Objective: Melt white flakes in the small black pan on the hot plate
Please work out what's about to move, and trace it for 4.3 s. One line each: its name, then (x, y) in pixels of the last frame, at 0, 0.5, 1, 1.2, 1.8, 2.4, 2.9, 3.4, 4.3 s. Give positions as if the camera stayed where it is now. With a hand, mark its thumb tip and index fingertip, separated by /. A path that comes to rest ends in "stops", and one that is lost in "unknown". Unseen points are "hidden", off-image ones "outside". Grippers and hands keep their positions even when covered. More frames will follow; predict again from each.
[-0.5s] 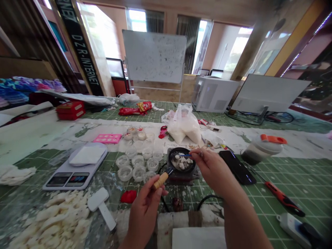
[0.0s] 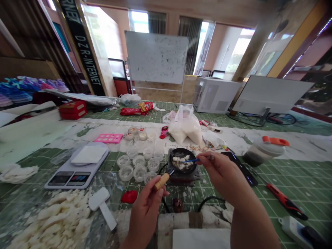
thin blue stirring spoon: (192, 160) (191, 154) (191, 163) (194, 157) (188, 158) (191, 154) (195, 158) (192, 157) (195, 160)

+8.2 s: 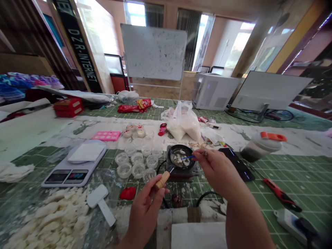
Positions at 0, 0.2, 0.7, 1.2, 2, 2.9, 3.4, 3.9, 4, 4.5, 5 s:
thin blue stirring spoon: (190, 156) (193, 156) (192, 155) (193, 152) (193, 153) (195, 156) (190, 157) (183, 158) (186, 156) (192, 157) (195, 155)
right hand: (200, 155)/(196, 157) (201, 154)/(197, 156) (201, 154)/(196, 156) (200, 152)/(195, 153) (203, 152)/(199, 154) (202, 152)/(198, 155) (200, 155)/(195, 157) (195, 157)/(189, 157) (195, 157)/(189, 157) (199, 155)/(195, 156) (202, 153)/(198, 156)

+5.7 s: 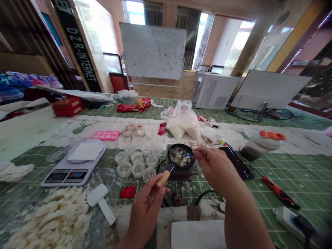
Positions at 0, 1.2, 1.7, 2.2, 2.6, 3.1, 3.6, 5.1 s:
thin blue stirring spoon: (189, 155) (193, 155) (182, 158) (191, 153) (194, 155) (182, 156) (194, 156) (183, 157)
right hand: (198, 152)/(195, 154) (196, 154)/(193, 157) (193, 155)/(188, 157) (196, 153)/(192, 155) (196, 153)/(192, 157) (195, 155)/(190, 157) (196, 154)/(193, 157) (193, 154)/(189, 157)

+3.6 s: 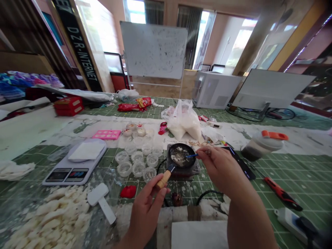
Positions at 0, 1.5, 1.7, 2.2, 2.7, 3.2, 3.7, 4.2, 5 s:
thin blue stirring spoon: (194, 156) (182, 157) (195, 154) (184, 158) (194, 153) (186, 159) (191, 150) (188, 159) (187, 152)

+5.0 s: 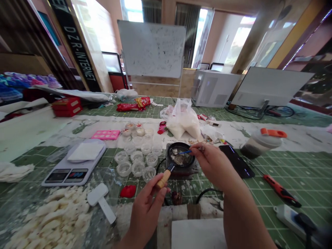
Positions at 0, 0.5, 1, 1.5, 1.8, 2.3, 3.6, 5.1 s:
thin blue stirring spoon: (187, 151) (196, 156) (186, 154) (199, 154) (198, 154) (187, 155) (191, 152) (183, 154)

